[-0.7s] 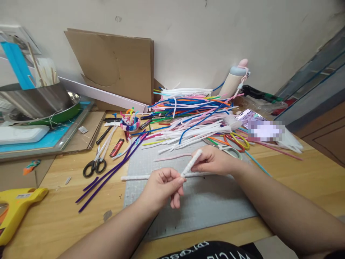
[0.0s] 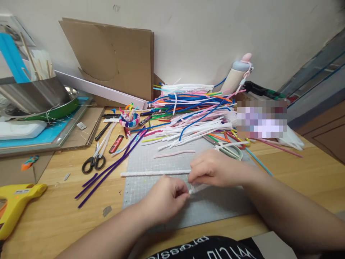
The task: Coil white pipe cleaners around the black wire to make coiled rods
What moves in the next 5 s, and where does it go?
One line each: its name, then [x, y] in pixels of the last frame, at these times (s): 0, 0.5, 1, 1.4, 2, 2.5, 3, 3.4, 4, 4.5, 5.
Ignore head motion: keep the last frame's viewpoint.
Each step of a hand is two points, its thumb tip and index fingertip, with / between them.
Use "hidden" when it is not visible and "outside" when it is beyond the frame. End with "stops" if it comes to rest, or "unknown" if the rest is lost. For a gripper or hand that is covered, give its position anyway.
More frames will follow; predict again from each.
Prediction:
white pipe cleaner coiled on black wire: [194, 189] [191, 163] [193, 187] [190, 162] [181, 158] [186, 180] [190, 161] [183, 175] [184, 157] [184, 181] [190, 158]
left hand: [188, 196]/[188, 206] [187, 176]/[181, 181] [186, 193]/[188, 203] [185, 174]/[180, 179] [181, 168]/[179, 175] [185, 189]/[183, 199] [186, 174]/[182, 180] [181, 182]/[182, 191] [182, 169]/[179, 176] [183, 186]/[183, 197] [185, 173]/[182, 180]
right hand: [194, 182]/[193, 185] [190, 179]/[191, 182] [190, 181]/[189, 184] [188, 177]/[186, 180] [188, 166]/[187, 168] [190, 178]/[191, 181] [189, 173]/[185, 176] [190, 173]/[187, 177] [190, 174]/[188, 177] [189, 179]/[189, 183] [185, 171]/[174, 173]

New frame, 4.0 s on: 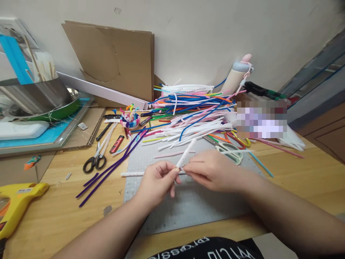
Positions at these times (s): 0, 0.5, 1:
white pipe cleaner coiled on black wire: [184, 157] [184, 181] [190, 158]
left hand: [182, 169]/[179, 176] [183, 186]/[183, 197] [184, 173]/[181, 179]
right hand: [190, 174]/[188, 177] [189, 179]/[189, 183] [184, 171]/[174, 173]

